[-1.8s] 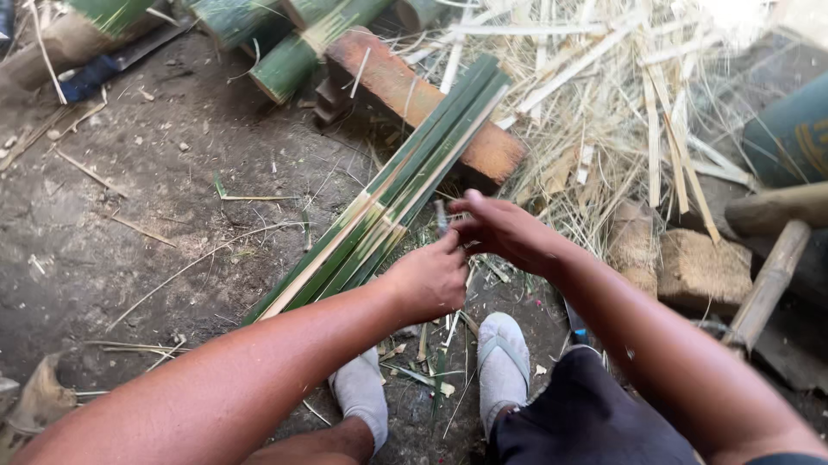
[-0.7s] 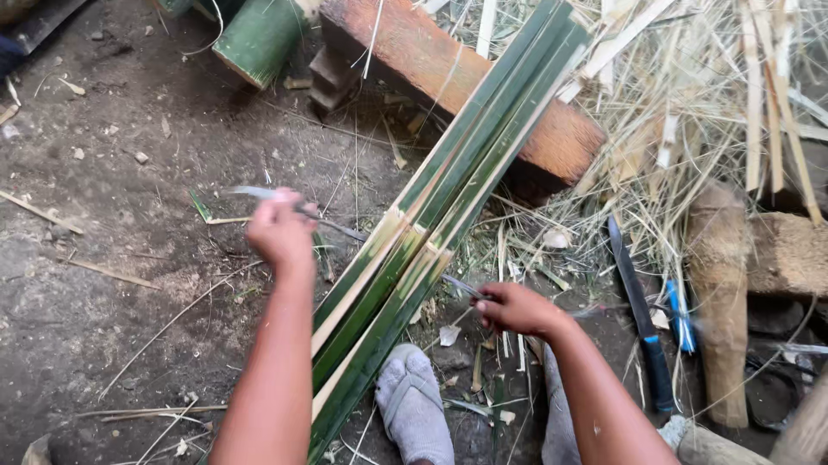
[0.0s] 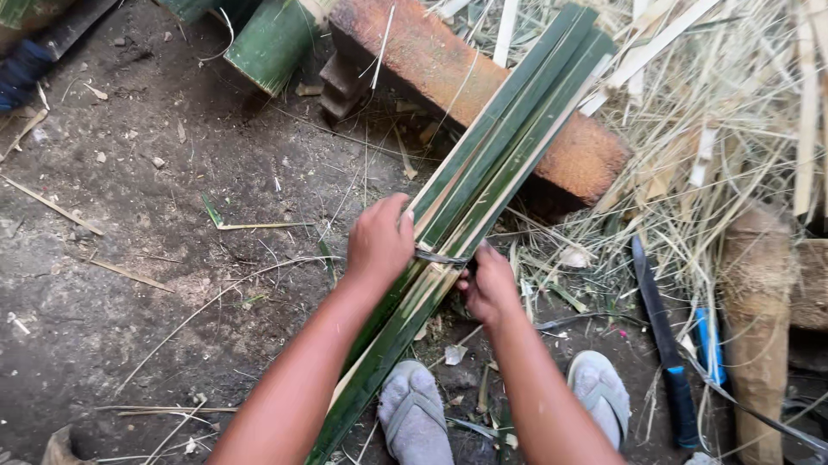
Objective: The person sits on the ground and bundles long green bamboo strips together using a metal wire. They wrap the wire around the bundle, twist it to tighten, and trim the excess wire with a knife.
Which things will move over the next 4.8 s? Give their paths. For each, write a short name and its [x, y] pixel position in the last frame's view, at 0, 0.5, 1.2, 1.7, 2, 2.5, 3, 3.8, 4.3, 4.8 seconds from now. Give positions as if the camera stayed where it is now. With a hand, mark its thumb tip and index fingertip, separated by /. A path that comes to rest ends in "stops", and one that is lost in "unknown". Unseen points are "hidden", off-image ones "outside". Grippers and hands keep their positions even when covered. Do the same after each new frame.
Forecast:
bundle of green bamboo strips: [427, 265] [414, 254] [414, 263] [421, 276] [405, 243] [432, 246] [407, 318] stops
dark grey tying strip: [437, 258] [426, 248] [422, 253] [434, 254] [422, 231] [454, 254] [654, 315] [812, 296] [748, 402] outside
long knife with black and blue handle: [665, 342] [665, 342] [665, 342] [665, 342] [665, 342] [665, 342] [665, 342] [619, 346] [700, 421] outside
long coiled grey cord: [763, 420] [763, 420] [763, 420] [763, 420] [807, 427] [812, 438] outside outside outside outside
left hand: [407, 216]/[405, 202] [416, 196]/[424, 217] [374, 213]/[387, 226] [337, 169]/[347, 168] [324, 163]/[340, 174] [423, 227]/[429, 225] [682, 339]/[672, 305] [739, 293]/[709, 303] [792, 366]/[719, 372] outside
right hand: [479, 246]/[467, 248] [441, 234]/[435, 248] [467, 283]/[463, 291] [488, 283]/[485, 288] [489, 286]/[488, 288] [486, 279]/[486, 284] [668, 320]/[649, 302] [614, 383]/[642, 376] [685, 453]/[672, 444] outside

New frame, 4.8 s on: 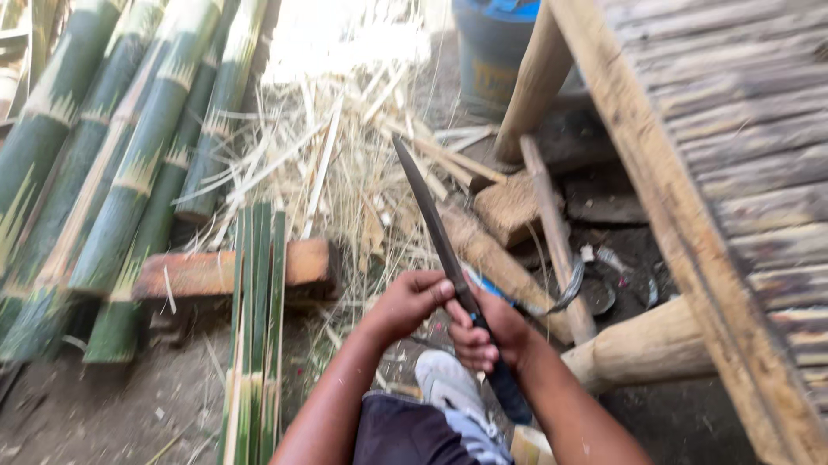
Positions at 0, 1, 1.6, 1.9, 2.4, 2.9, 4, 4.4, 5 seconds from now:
dark grey tying strip: [463, 278] [422, 277] [335, 290] [338, 352] [312, 304] [315, 347] [340, 337] [336, 336] [339, 308]
long knife with black and blue handle: [461, 284] [522, 322] [483, 335] stops
left hand: [457, 284]/[469, 288] [421, 202]/[431, 207] [330, 279]/[335, 268] [306, 297]/[318, 286] [308, 298]/[312, 287] [300, 295]/[313, 288] [306, 303]/[313, 298] [310, 294]/[314, 295] [285, 287]/[290, 280]
right hand: [466, 270]/[468, 320] [539, 338]/[532, 369] [406, 262]/[399, 249] [292, 289]/[295, 280] [302, 280]/[307, 278] [314, 288]/[306, 285] [323, 296]/[319, 284] [323, 299]/[326, 292] [326, 277]/[329, 269]

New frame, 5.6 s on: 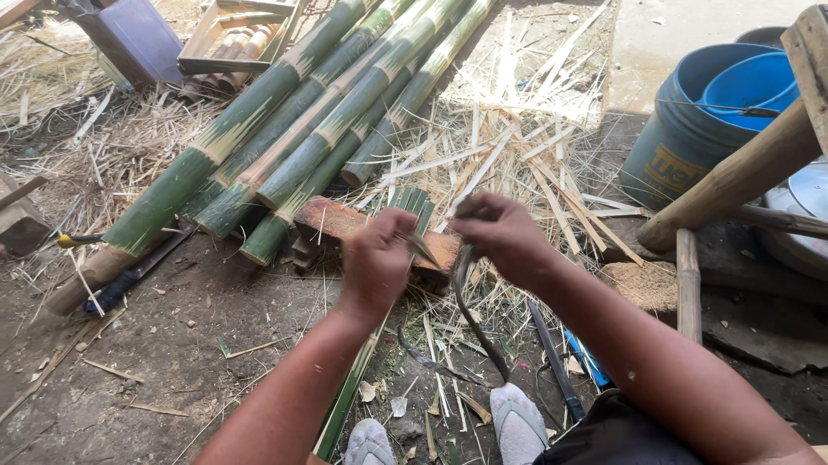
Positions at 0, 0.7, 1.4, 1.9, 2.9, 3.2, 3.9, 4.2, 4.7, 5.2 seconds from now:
dark grey tying strip: [459, 269] [453, 267] [432, 275] [438, 277] [440, 267] [443, 266] [443, 297] [447, 296] [453, 306] [446, 280]
left hand: [407, 213]/[411, 219] [446, 227]/[444, 215] [441, 227]/[435, 223] [402, 211]/[419, 212] [437, 233]/[440, 232] [437, 237]/[439, 236] [447, 234]/[458, 244] [454, 234]/[460, 240] [456, 231]/[461, 245] [425, 211]/[433, 217]
right hand: [457, 228]/[458, 221] [462, 233]/[453, 229] [451, 237]/[445, 230] [466, 227]/[452, 224] [452, 238]/[448, 233] [451, 244]/[447, 240] [458, 242]/[459, 239] [464, 239]/[465, 239] [458, 250]/[466, 245] [466, 233]/[460, 226]

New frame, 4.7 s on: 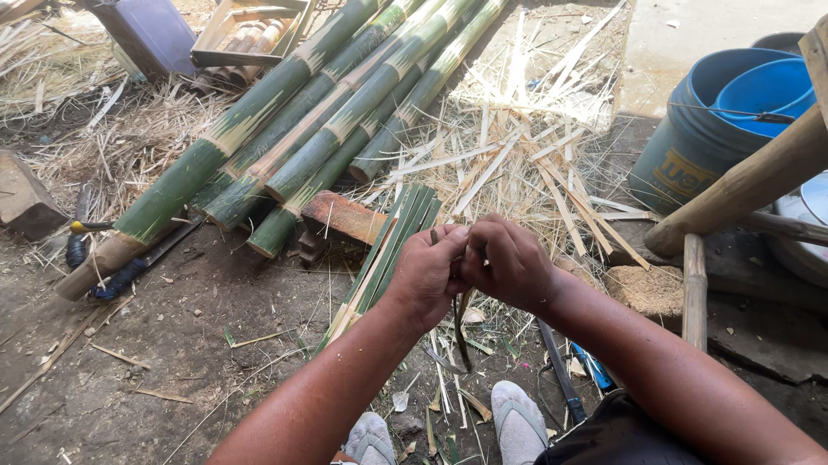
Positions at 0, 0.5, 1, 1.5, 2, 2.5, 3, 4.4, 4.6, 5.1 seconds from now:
bundle of green bamboo strips: [354, 313] [354, 313] [354, 313] [354, 313] [354, 313] [354, 313] [354, 313] [371, 274] [369, 272] [364, 271]
dark grey tying strip: [458, 304] [451, 277] [439, 276] [397, 256] [141, 314] [344, 267] hidden [406, 317] stops
left hand: [462, 229]/[467, 242] [432, 208]/[439, 215] [401, 195]/[404, 203] [294, 197]/[306, 200] outside/[8, 246] [210, 138]/[237, 145] [369, 379]/[369, 356] [384, 317]/[385, 320] [377, 311]/[382, 309] [373, 296]/[380, 303]
right hand: [464, 248]/[472, 242] [472, 231]/[466, 223] [495, 203]/[486, 200] [567, 169]/[557, 172] [639, 278]/[635, 273] [382, 312]/[362, 244] [521, 134]/[536, 138] [404, 320]/[398, 327] [405, 323]/[401, 326] [408, 331]/[408, 337]

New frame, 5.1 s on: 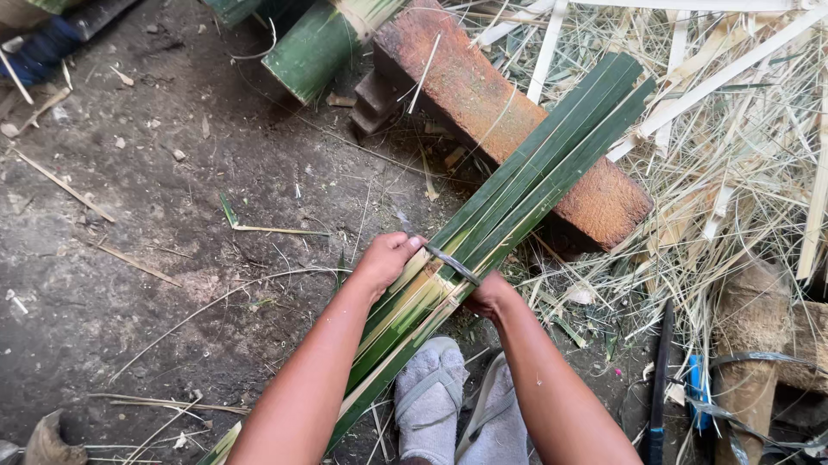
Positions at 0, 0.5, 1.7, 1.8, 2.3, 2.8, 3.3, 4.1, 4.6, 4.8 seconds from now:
bundle of green bamboo strips: [433, 282] [434, 281] [430, 292] [421, 279] [427, 308] [442, 292] [433, 291] [417, 306] [410, 304] [406, 300]
dark grey tying strip: [453, 264] [446, 265] [424, 316] [411, 300] [413, 311] hidden hidden [412, 336] [409, 319] [407, 312]
left hand: [422, 240]/[428, 247] [427, 238]/[430, 230] [382, 235]/[387, 248] [375, 234]/[382, 248] [413, 311]/[412, 309] [410, 300]/[411, 299] [414, 298]/[416, 295] [400, 339]/[398, 328] [395, 337]/[390, 336] [395, 317]/[386, 322]
right hand: [452, 279]/[448, 282] [476, 266]/[476, 281] [459, 347]/[463, 358] [460, 351]/[466, 360] [415, 352]/[408, 339] [397, 308]/[412, 311] [399, 314]/[414, 314] [411, 338]/[413, 330] [410, 331]/[397, 319] [409, 326]/[410, 323]

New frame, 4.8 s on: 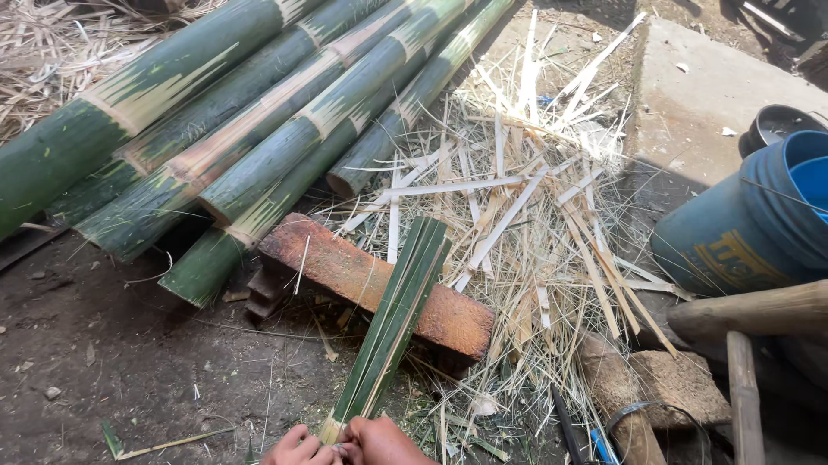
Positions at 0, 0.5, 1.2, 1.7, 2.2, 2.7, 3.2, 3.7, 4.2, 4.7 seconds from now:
bundle of green bamboo strips: [339, 424] [359, 409] [348, 377] [354, 383] [373, 383] [370, 380] [363, 371] [362, 374] [367, 373] [371, 379]
dark grey tying strip: [343, 437] [355, 434] [331, 397] [335, 401] [360, 403] [365, 403] [355, 396] [361, 384] [364, 397] [361, 397]
left hand: [331, 450]/[323, 459] [337, 423]/[322, 437] [329, 386]/[318, 407] [320, 386]/[319, 399] [336, 380]/[334, 399] [353, 392]/[349, 391] [354, 394]/[353, 379] [354, 384]/[352, 379] [355, 386]/[358, 383] [342, 384]/[345, 389]
right hand: [348, 449]/[348, 447] [380, 445]/[388, 443] [356, 417]/[360, 416] [344, 410]/[351, 414] [383, 414]/[383, 424] [379, 417]/[379, 423] [356, 386]/[347, 377] [356, 372]/[360, 364] [367, 386]/[372, 398] [377, 397]/[384, 401]

